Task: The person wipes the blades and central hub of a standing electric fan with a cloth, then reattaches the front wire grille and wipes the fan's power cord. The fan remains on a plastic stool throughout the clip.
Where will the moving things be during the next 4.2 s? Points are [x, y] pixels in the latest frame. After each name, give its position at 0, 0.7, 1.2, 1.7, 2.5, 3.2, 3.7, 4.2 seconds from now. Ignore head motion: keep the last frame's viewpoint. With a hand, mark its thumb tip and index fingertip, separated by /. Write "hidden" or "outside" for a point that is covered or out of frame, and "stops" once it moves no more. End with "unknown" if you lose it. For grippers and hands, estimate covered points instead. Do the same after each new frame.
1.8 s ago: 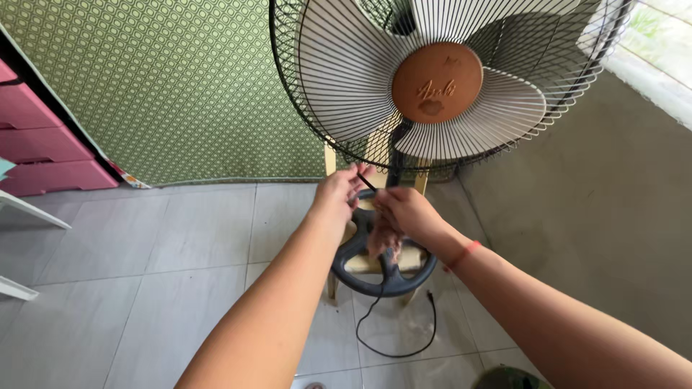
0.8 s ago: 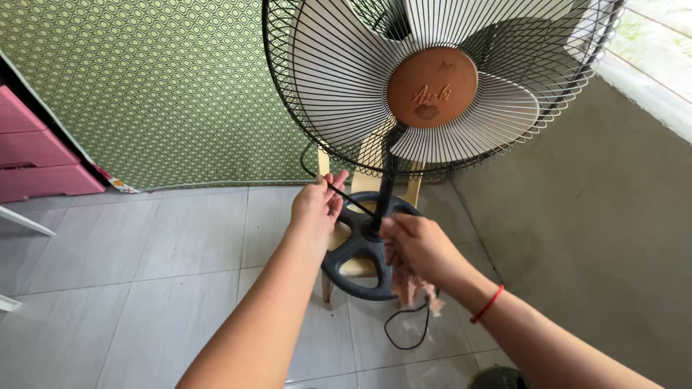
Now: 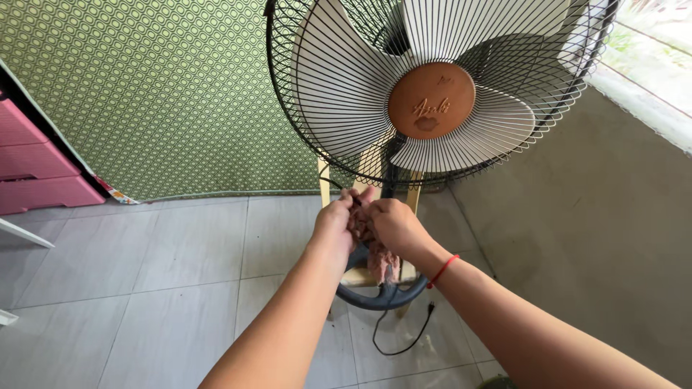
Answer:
black power cord: [357, 201] [383, 192] [393, 207] [352, 191] [356, 202] [378, 203] [375, 199] [342, 202]
pinkish-brown cloth: [376, 246] [390, 241] [416, 224] [378, 243] [375, 253] [395, 261] [393, 256] [375, 258]
left hand: [344, 191]/[353, 191] [330, 172]/[345, 176] [354, 170]/[361, 170] [333, 172]/[331, 172] [341, 197]/[348, 188] [328, 189]/[367, 193] [348, 196]/[379, 202] [314, 179]/[322, 177]
right hand: [368, 207]/[371, 222] [418, 201]/[404, 207] [433, 205]/[416, 199] [368, 198]/[363, 213] [369, 207]/[365, 229] [391, 208]/[384, 228] [390, 205]/[381, 220] [359, 214]/[356, 235]

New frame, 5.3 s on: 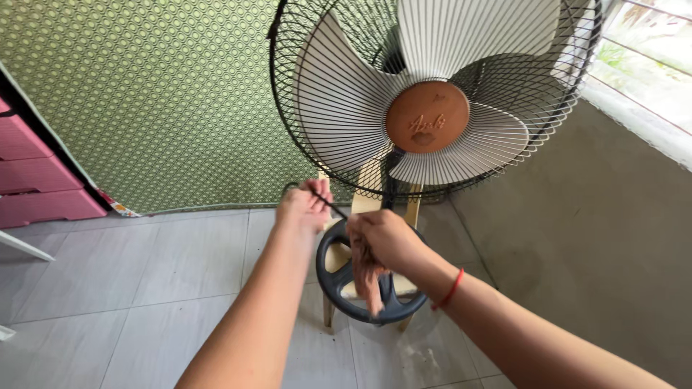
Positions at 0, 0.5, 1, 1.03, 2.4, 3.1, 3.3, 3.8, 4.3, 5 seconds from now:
black power cord: [333, 207] [368, 203] [346, 204] [346, 208] [371, 208] [376, 210] [377, 214] [350, 207] [362, 201] [354, 220]
pinkish-brown cloth: [367, 272] [385, 256] [383, 268] [383, 270] [381, 263] [402, 249] [395, 255] [383, 267] [388, 255] [393, 286]
left hand: [314, 188]/[316, 185] [352, 202]/[368, 200] [321, 189]/[321, 188] [314, 186]/[313, 186] [328, 185]/[342, 182] [343, 188]/[352, 184] [354, 190]/[369, 189] [336, 192]/[338, 188] [368, 199]/[384, 201] [321, 190]/[325, 190]
right hand: [356, 221]/[358, 240] [373, 204]/[369, 219] [366, 218]/[366, 234] [368, 221]/[368, 239] [398, 214]/[389, 225] [400, 231]/[382, 228] [392, 236]/[379, 243] [368, 216]/[366, 230] [383, 209]/[375, 224] [381, 239]/[380, 259]

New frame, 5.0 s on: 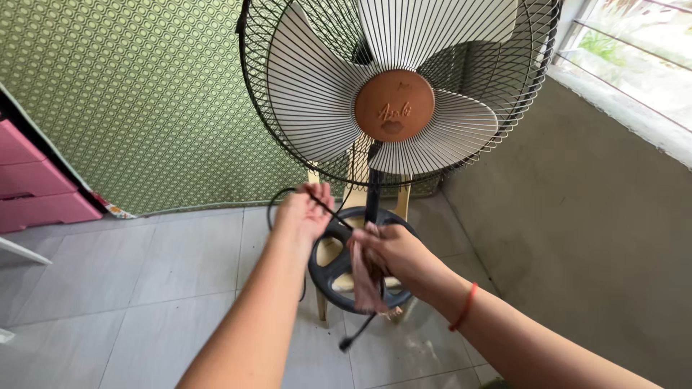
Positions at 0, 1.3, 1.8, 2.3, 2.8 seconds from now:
black power cord: [333, 214] [364, 201] [342, 193] [333, 197] [331, 194]
pinkish-brown cloth: [368, 276] [418, 268] [372, 245] [348, 249] [400, 223]
left hand: [303, 187]/[306, 187] [306, 179]/[323, 184] [321, 174]/[324, 172] [315, 166]/[333, 177] [317, 176]/[317, 172]
right hand: [355, 231]/[356, 250] [402, 215]/[391, 234] [367, 200]/[357, 210] [347, 207]/[337, 221] [415, 191]/[388, 208]

